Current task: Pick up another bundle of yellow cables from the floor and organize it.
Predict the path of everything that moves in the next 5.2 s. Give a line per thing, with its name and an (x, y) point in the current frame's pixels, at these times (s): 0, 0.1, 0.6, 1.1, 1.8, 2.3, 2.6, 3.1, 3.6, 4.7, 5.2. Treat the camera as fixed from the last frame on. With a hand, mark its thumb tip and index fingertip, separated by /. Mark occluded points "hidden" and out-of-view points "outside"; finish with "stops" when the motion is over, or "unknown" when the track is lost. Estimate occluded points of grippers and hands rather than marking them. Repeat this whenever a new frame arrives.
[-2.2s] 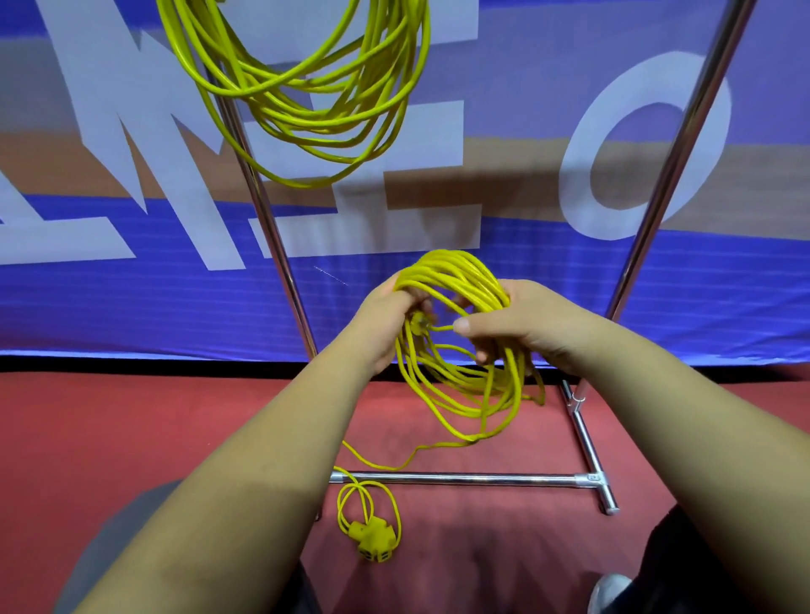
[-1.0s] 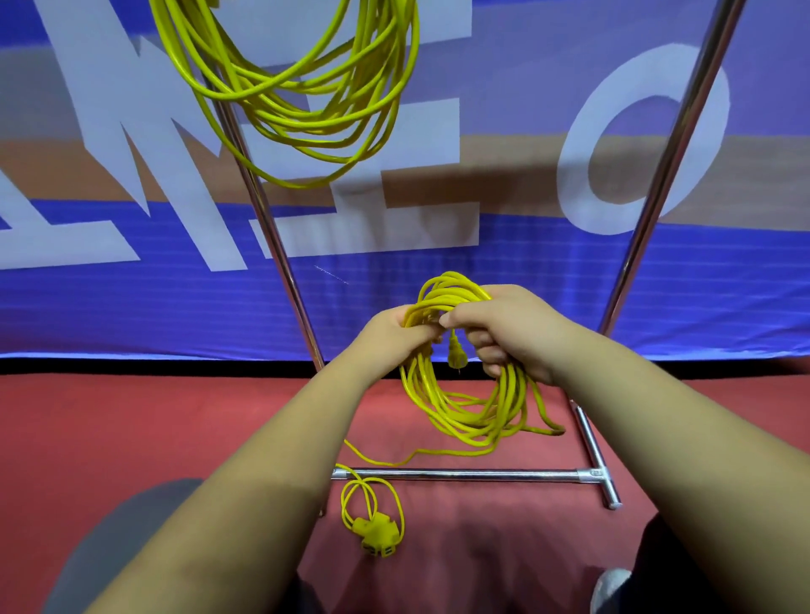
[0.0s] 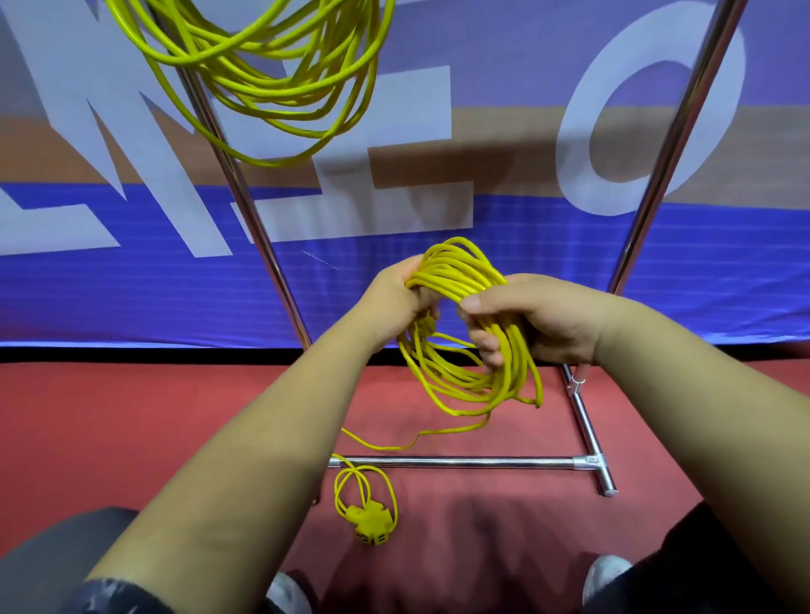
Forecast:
coiled yellow extension cord: (466, 329) (469, 332) (482, 354) (513, 364) (517, 370) (469, 322) (434, 335) (442, 345) (446, 342) (499, 324) (497, 328)
left hand: (443, 287)/(447, 282) (443, 289)/(453, 281) (456, 304)/(460, 300) (422, 456)/(443, 425) (422, 370)/(418, 381) (412, 240)/(416, 247) (377, 254)/(383, 253) (402, 279)/(388, 293) (395, 287)/(398, 314) (451, 496)/(442, 499) (397, 384)/(395, 394)
right hand: (455, 312)/(463, 322) (461, 282)/(444, 313) (454, 294)/(465, 317) (479, 314)/(500, 319) (472, 326)/(483, 328) (445, 279)/(445, 295) (417, 286)/(422, 309) (411, 288)/(419, 299) (424, 296)/(435, 302) (491, 282)/(501, 282) (484, 294)/(496, 294)

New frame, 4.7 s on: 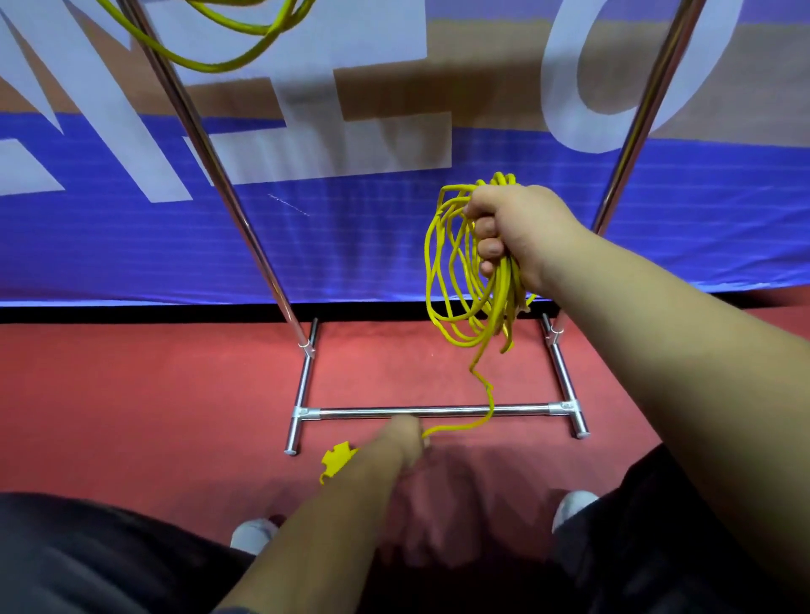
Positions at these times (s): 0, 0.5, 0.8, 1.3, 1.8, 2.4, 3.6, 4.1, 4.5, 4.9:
coiled yellow extension cord: (476, 266) (473, 267) (442, 269) (402, 294) (427, 287) (460, 287) (429, 323) (420, 295) (433, 299) (434, 296)
left hand: (428, 441)/(419, 444) (371, 329)/(368, 340) (371, 267)/(375, 273) (344, 215)/(356, 218) (391, 292)/(383, 311) (377, 266)/(380, 284) (382, 241)/(378, 272) (401, 264)/(427, 300) (402, 315)/(390, 299) (402, 313)/(395, 301)
right hand: (466, 213)/(476, 212) (458, 227)/(470, 225) (432, 243)/(445, 247) (389, 276)/(385, 283) (424, 217)/(417, 236) (436, 204)/(449, 233) (385, 288)/(398, 290) (411, 258)/(411, 263) (412, 259)/(411, 273) (408, 265)/(417, 276)

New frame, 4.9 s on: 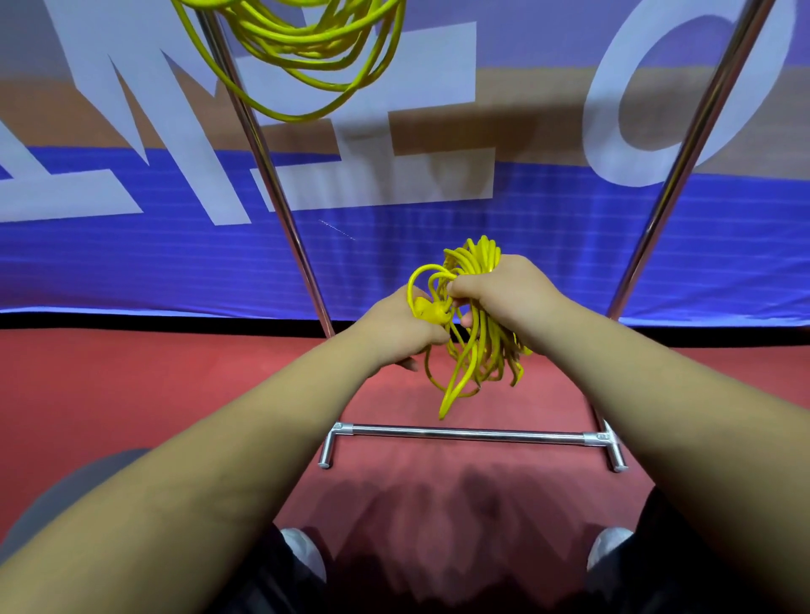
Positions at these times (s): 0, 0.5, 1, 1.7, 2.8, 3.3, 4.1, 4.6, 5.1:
coiled yellow extension cord: (478, 322) (485, 332) (496, 327) (486, 320) (499, 337) (500, 338) (481, 328) (478, 317) (476, 323)
left hand: (446, 336)/(440, 325) (443, 332)/(411, 269) (429, 330)/(423, 262) (424, 282)/(441, 280) (419, 265)/(417, 248) (415, 266)/(426, 270) (410, 253)/(430, 263) (387, 233)/(412, 243) (375, 247)/(388, 249)
right hand: (456, 292)/(463, 302) (470, 295)/(465, 305) (488, 277)/(485, 283) (464, 282)/(471, 285) (464, 300)/(468, 300) (471, 297)/(472, 300) (471, 277)/(474, 275) (460, 260)/(457, 273) (449, 276)/(448, 293)

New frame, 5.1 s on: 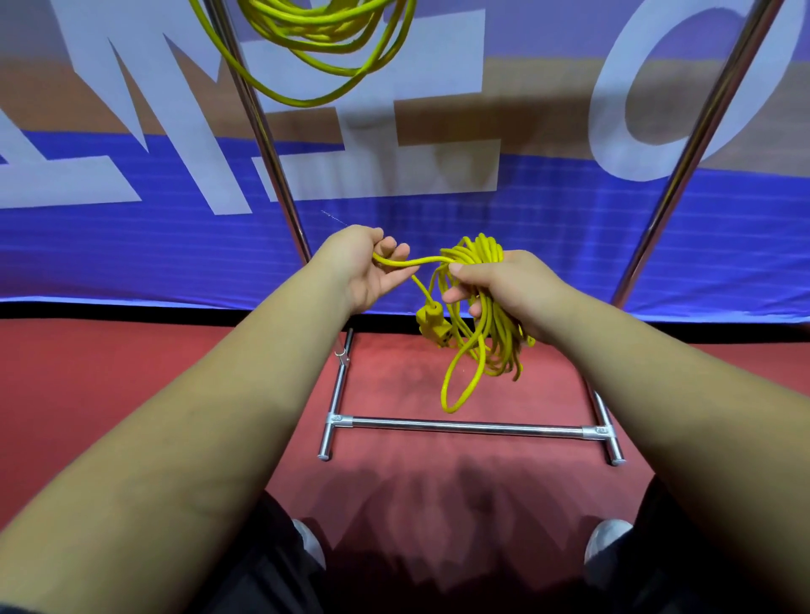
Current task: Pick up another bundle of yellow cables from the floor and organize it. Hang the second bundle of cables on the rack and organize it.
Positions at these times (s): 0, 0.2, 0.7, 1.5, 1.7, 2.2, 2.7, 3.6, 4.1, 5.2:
coiled yellow extension cord: (481, 314) (474, 324) (507, 308) (519, 299) (545, 299) (514, 276) (451, 346) (478, 281) (450, 253) outside
left hand: (381, 237)/(393, 239) (368, 252)/(377, 250) (329, 290)/(340, 290) (334, 269)/(339, 269) (340, 240)/(351, 242) (457, 270)/(466, 273) (420, 310)/(418, 246) (445, 218)/(446, 217) (425, 176)/(420, 186) outside
right hand: (455, 267)/(454, 284) (454, 276)/(450, 293) (506, 241)/(516, 245) (515, 240)/(515, 241) (532, 234)/(532, 241) (489, 258)/(483, 261) (434, 277)/(444, 304) (490, 254)/(501, 209) (495, 244)/(512, 206) outside

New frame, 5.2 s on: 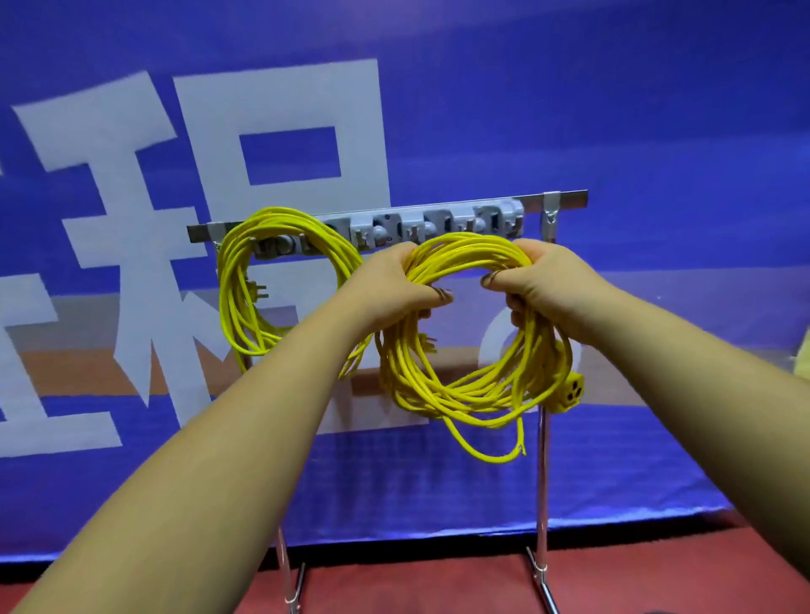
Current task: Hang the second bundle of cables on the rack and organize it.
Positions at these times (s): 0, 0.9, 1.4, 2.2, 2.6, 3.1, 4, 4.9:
coiled yellow extension cord: (471, 332) (499, 266) (492, 270) (489, 267) (480, 263) (480, 263) (468, 295) (450, 295)
left hand: (446, 296)/(428, 277) (478, 201)/(472, 179) (464, 214)/(463, 183) (444, 201)/(432, 194) (383, 172)/(395, 177) (407, 195)/(417, 199) (491, 595)/(492, 607) (542, 480)/(555, 490)
right hand: (485, 283)/(493, 276) (510, 208)/(515, 204) (534, 206)/(529, 197) (508, 192)/(518, 166) (449, 132)/(447, 143) (454, 178)/(446, 184) (562, 584)/(572, 603) (537, 556)/(543, 566)

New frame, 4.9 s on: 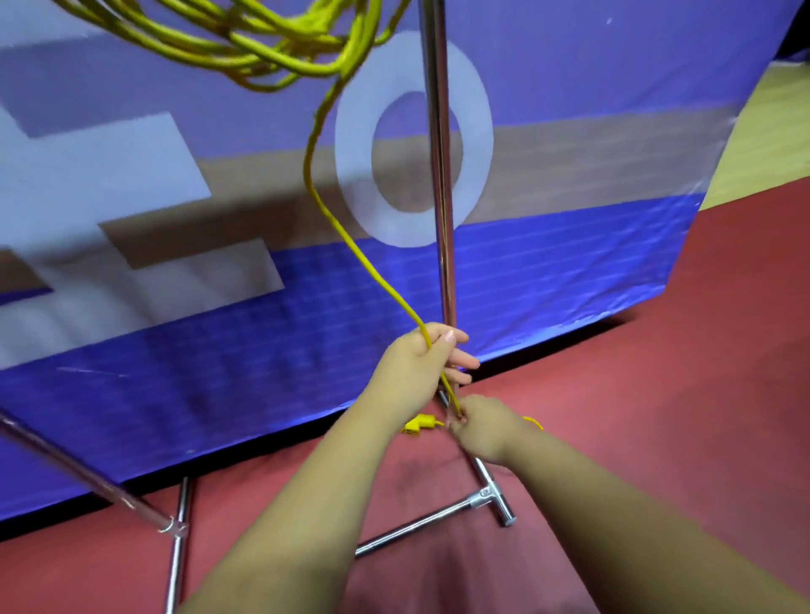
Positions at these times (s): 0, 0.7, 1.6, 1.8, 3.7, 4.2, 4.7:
coiled yellow extension cord: (253, 38) outside outside outside outside outside outside
left hand: (445, 335)/(464, 343) (204, 230)/(218, 267) unknown
right hand: (447, 418)/(455, 425) (396, 267)/(408, 297) outside/(325, 47) outside outside unknown

